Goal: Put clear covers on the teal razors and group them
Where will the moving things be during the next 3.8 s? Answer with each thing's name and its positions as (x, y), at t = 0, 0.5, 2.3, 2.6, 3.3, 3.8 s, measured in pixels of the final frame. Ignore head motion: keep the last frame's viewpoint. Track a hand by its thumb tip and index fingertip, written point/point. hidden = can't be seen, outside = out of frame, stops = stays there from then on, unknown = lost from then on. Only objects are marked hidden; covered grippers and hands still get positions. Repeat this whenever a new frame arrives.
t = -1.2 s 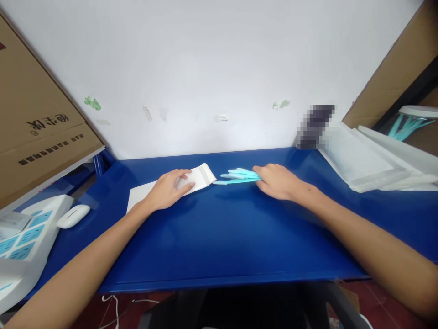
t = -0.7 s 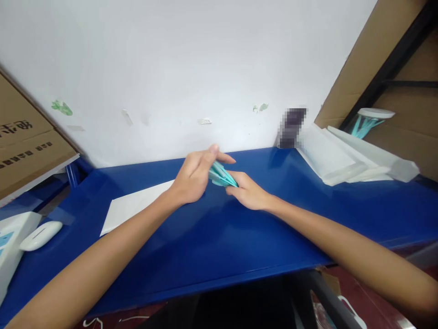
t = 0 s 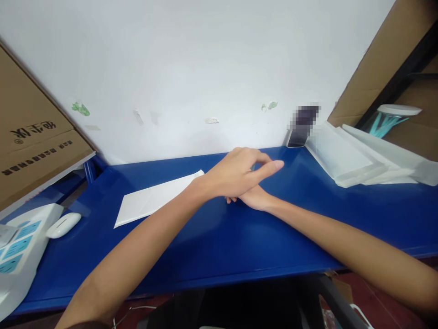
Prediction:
white padded envelope: (159, 197) (163, 196) (173, 197) (179, 191) (336, 131) (323, 171)
bunch of teal razors: (236, 175) (233, 176) (201, 146) hidden hidden hidden
left hand: (290, 165)/(277, 177) (196, 200)/(188, 175) (208, 178)/(202, 152) (213, 171)/(203, 141) (198, 159)/(201, 153) (197, 185)/(198, 185)
right hand: (223, 190)/(232, 198) (239, 179)/(242, 182) (170, 107)/(192, 123) unknown

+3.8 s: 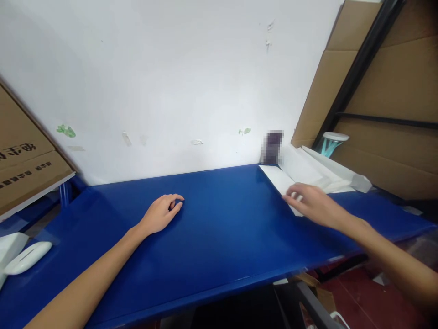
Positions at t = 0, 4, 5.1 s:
white padded envelope: (282, 186) (235, 194) (218, 208)
left hand: (183, 203)/(185, 203) outside (156, 191)/(144, 202)
right hand: (283, 196)/(288, 201) (236, 178)/(235, 171) (204, 176)/(208, 174)

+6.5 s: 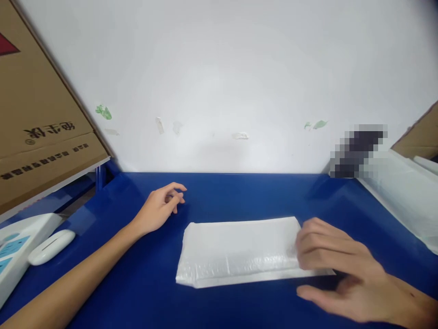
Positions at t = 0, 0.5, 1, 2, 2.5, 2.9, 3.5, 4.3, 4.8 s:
white padded envelope: (246, 250) (229, 238) (218, 173) (207, 191) (207, 184) (215, 194) (219, 188) (265, 166) (271, 169)
left hand: (185, 192)/(188, 192) (191, 185)/(194, 189) (176, 184)/(181, 185) (171, 181)/(176, 192) (156, 176)/(166, 180) (158, 178)/(161, 193) (169, 179)/(181, 179) (199, 200)/(200, 189) (206, 195)/(208, 188)
right hand: (299, 284)/(301, 271) (263, 244)/(248, 225) (234, 175)/(230, 172) (219, 195)/(210, 186) (223, 188)/(213, 175) (225, 203)/(221, 183) (227, 191)/(219, 181) (238, 131)/(249, 133) (258, 156)/(272, 159)

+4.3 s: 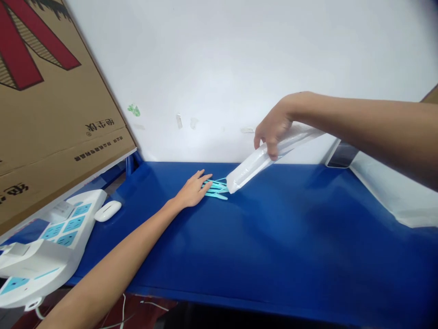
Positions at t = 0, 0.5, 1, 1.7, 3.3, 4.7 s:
white padded envelope: (268, 155) (273, 157) (291, 156) (241, 170) (158, 180) (158, 184)
bunch of teal razors: (215, 189) (222, 189) stops
white padded envelope: hidden hidden hidden hidden (351, 194) (294, 223)
left hand: (213, 183)/(212, 175) (219, 178)/(219, 174) (219, 183)/(220, 177) (203, 170)/(211, 159) (172, 166)/(170, 159) (243, 210)/(252, 215)
right hand: (246, 126)/(255, 127) (262, 147)/(274, 149) (276, 137)/(285, 141) (254, 166)/(244, 163) (376, 186)/(349, 184) (312, 240)/(294, 204)

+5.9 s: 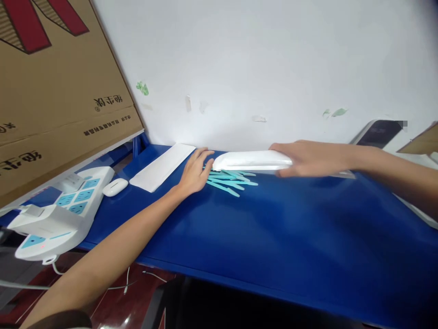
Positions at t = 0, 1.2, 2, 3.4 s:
white padded envelope: hidden (288, 154) (276, 159) (322, 157)
left hand: (211, 160)/(215, 152) (213, 166)/(214, 164) (217, 168)/(220, 161) (224, 164)/(225, 158)

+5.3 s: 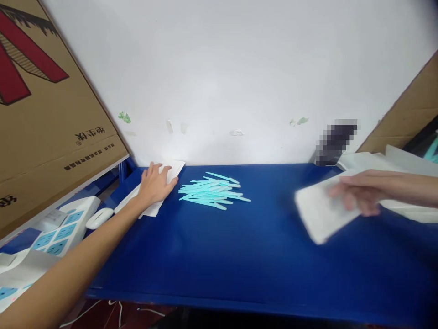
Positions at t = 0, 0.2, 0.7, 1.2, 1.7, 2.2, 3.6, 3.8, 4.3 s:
white padded envelope: hidden (299, 216) (296, 220) (292, 184) (297, 242) (265, 186) (283, 160) (281, 158) (282, 164)
left hand: (179, 177)/(172, 168) (214, 181)/(213, 170) (221, 185)/(218, 177) (198, 168)/(202, 171) (191, 176)/(196, 173) (184, 170)/(194, 168) (199, 180)/(205, 177) (199, 180)/(205, 178) (200, 182)/(205, 181)

